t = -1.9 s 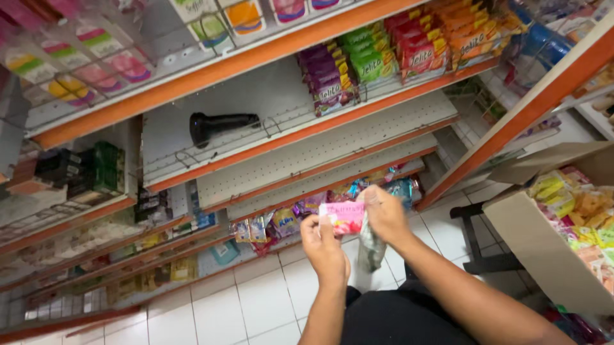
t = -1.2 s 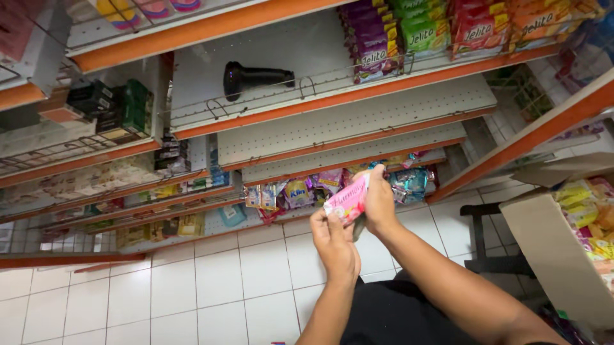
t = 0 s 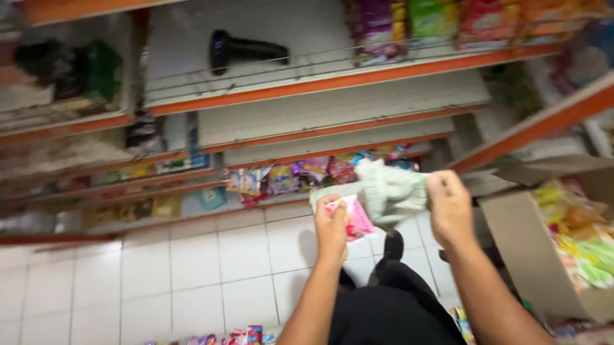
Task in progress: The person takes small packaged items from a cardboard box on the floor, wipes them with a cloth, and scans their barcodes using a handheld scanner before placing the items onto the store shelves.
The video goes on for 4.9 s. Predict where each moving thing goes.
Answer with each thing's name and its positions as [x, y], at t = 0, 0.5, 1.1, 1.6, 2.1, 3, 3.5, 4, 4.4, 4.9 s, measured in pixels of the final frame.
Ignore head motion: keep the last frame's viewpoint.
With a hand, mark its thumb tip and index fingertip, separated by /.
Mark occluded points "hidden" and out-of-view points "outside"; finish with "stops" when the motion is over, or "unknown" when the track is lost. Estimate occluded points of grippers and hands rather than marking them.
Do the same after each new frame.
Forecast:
pink soap packet: [353, 218] [320, 212] [343, 204] [351, 207] [343, 199] [337, 21] outside hidden hidden hidden
green and white checked cloth: [386, 194] [336, 202] [335, 196] [346, 194] [356, 204] [378, 88] [364, 79] [376, 92] [376, 93] [407, 132]
left hand: [345, 205]/[340, 199] [328, 209]/[330, 205] [350, 220]/[342, 206] [361, 222]/[351, 207] [355, 211]/[346, 192] [326, 36]/[319, 20] outside outside outside [293, 22]/[284, 16]
right hand: [418, 186]/[417, 191] [344, 221]/[336, 204] [354, 211]/[350, 196] [360, 185]/[358, 192] [364, 187]/[355, 192] [376, 18]/[371, 20] [380, 48]/[375, 58] [386, 61]/[377, 68] [384, 64]/[375, 70] [418, 124]/[416, 127]

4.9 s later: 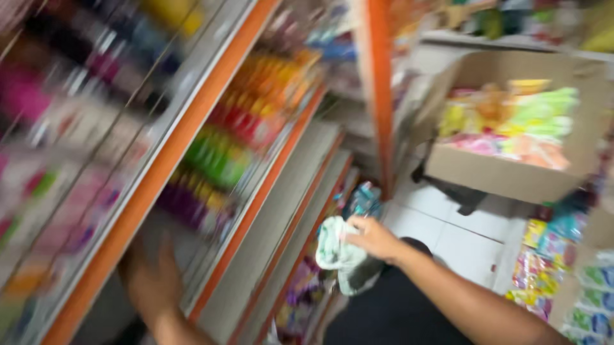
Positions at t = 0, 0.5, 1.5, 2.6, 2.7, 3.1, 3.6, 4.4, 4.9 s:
pink soap packet: hidden hidden hidden hidden hidden [526, 161] [547, 150] [548, 146] [514, 156]
green and white checked cloth: [343, 254] [459, 218] [548, 236] [536, 163] [532, 173] [540, 169] [563, 164] [604, 154] [547, 168]
left hand: [185, 282]/[174, 285] [441, 212]/[441, 209] [453, 153]/[444, 149] [523, 170]/[537, 169] [527, 169]/[542, 168] [531, 159]/[543, 156] [537, 144]/[549, 141] [528, 128]/[529, 134] [503, 156]/[508, 153]
right hand: [343, 242]/[343, 241] [450, 204]/[453, 203] [556, 241]/[556, 263] [542, 147]/[541, 147] [539, 145]/[541, 158] [549, 139]/[541, 149] [579, 134]/[561, 143] outside/[598, 134] [544, 142]/[538, 149]

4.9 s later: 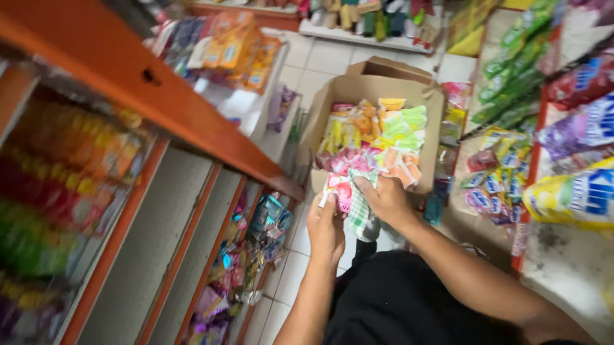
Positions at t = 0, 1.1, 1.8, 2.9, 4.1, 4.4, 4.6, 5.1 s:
pink soap packet: [338, 192] outside outside [286, 259] outside outside outside outside
green and white checked cloth: [362, 203] [269, 305] [278, 310] [369, 157] [356, 179] stops
left hand: [328, 193]/[334, 188] outside outside/[237, 332] [280, 245]/[287, 241] outside outside outside outside
right hand: [356, 180]/[358, 182] outside outside/[248, 338] [362, 117]/[377, 108] outside outside outside outside

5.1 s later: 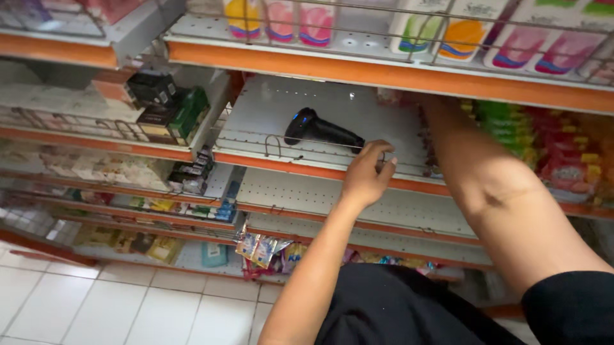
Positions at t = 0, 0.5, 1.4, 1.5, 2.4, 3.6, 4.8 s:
left hand: [394, 161]/[391, 147] [440, 173]/[436, 160] outside outside outside outside outside
right hand: [399, 73]/[414, 51] [457, 174]/[453, 163] outside outside outside outside outside

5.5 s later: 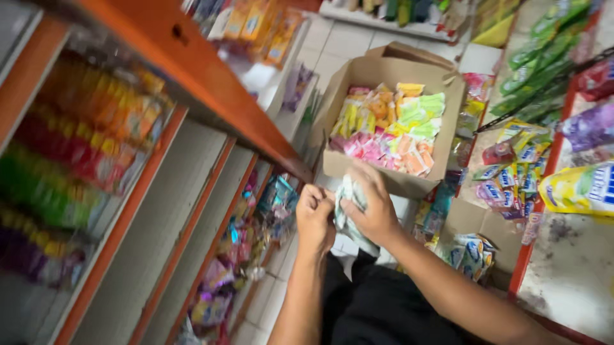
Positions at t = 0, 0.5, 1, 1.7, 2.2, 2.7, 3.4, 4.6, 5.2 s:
pink soap packet: [329, 196] [277, 291] outside outside outside outside outside outside outside
green and white checked cloth: [353, 213] [340, 252] [256, 333] outside outside outside outside outside outside
left hand: [333, 198]/[322, 197] [303, 253]/[310, 245] outside outside outside outside outside outside outside
right hand: [347, 198]/[352, 175] [304, 230]/[309, 232] outside outside outside outside outside outside outside

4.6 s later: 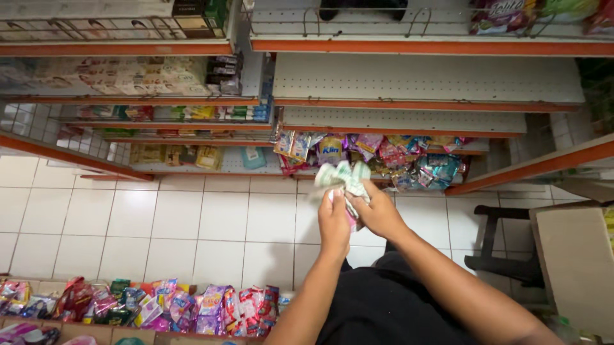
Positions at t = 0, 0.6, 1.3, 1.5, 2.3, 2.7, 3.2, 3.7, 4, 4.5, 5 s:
pink soap packet: [349, 218] [346, 189] [335, 200] [341, 203] [446, 203] [542, 211] [613, 226] [574, 201] [512, 194] [379, 184] [253, 179]
green and white checked cloth: [343, 181] [351, 170] [350, 178] [350, 178] [450, 172] [524, 212] [580, 244] outside outside outside hidden
left hand: [338, 190]/[347, 190] [327, 184]/[338, 183] [316, 184]/[326, 166] [323, 186]/[335, 160] [442, 195]/[447, 193] [533, 203]/[544, 201] [593, 209]/[607, 211] [571, 195]/[566, 181] [515, 196]/[508, 182] [367, 177]/[366, 165] [251, 183]/[246, 172]
right hand: [354, 197]/[358, 181] [353, 202]/[346, 194] [355, 209]/[345, 206] [360, 194]/[347, 207] [470, 180]/[466, 175] [560, 217]/[564, 207] outside outside/[605, 228] [535, 194]/[527, 197] [391, 155]/[395, 158] [369, 20]/outside

